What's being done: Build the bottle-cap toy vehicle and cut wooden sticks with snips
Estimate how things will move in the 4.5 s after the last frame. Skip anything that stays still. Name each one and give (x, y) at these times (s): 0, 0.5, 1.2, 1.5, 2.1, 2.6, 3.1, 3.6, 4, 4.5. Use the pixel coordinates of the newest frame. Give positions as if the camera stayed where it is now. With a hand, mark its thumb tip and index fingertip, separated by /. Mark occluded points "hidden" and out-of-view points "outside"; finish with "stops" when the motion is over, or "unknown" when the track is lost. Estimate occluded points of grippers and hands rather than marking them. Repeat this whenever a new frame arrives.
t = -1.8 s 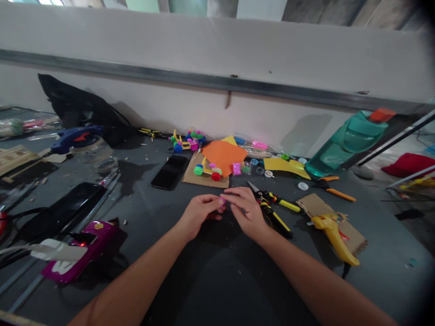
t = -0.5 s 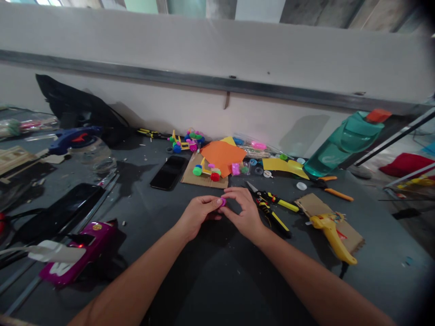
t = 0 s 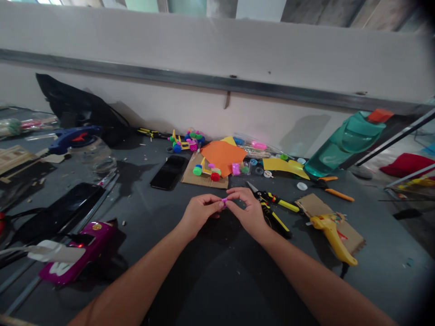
left hand: (225, 203)/(224, 203) (226, 205)/(225, 206) (228, 206)/(226, 207) (226, 204)/(224, 205) (224, 202)/(224, 198) (219, 196)/(221, 198) (224, 202)/(223, 206) stops

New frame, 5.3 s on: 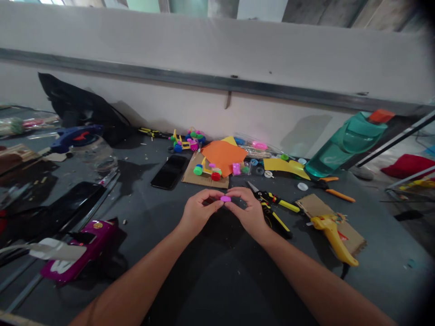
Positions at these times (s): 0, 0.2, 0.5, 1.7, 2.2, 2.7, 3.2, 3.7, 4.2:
small purple clay piece: (226, 198) (229, 195) (231, 193) (225, 196) (227, 186) (233, 179) (235, 184) (234, 190) (229, 193)
bottle-cap toy vehicle: (207, 170) (207, 170) (207, 170) (207, 170) (207, 170) (207, 171) (209, 173) (216, 193) (215, 195)
left hand: (223, 202)/(224, 196) (221, 201)/(222, 190) (224, 204)/(228, 190) (217, 194)/(219, 193) (215, 190)/(212, 176) (218, 180)/(213, 166) (218, 180)/(216, 172) (223, 201)/(222, 197) (222, 204)/(223, 196)
right hand: (228, 202)/(227, 197) (231, 198)/(231, 194) (232, 197)/(232, 193) (229, 198)/(228, 195) (230, 186)/(229, 186) (236, 179)/(236, 180) (238, 186)/(236, 185) (237, 191)/(236, 189) (231, 195)/(230, 192)

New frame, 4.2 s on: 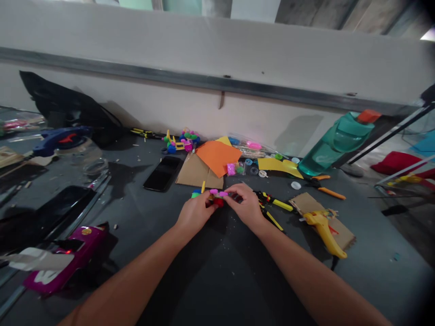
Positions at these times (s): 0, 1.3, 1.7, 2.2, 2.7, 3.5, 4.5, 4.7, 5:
bottle-cap toy vehicle: (209, 197) (209, 196) (209, 196) (209, 195) (208, 195) (202, 193) stops
left hand: (217, 205)/(217, 197) (216, 205)/(217, 197) (217, 205)/(217, 198) (216, 204)/(215, 199) (216, 204)/(214, 200) (207, 200)/(206, 202) (222, 201)/(220, 204) (222, 201)/(221, 205) (223, 202)/(219, 208)
right hand: (225, 196)/(225, 193) (223, 196)/(220, 193) (223, 196)/(221, 193) (221, 195)/(219, 192) (224, 193)/(223, 191) (228, 194)/(227, 191) (222, 202)/(221, 197) stops

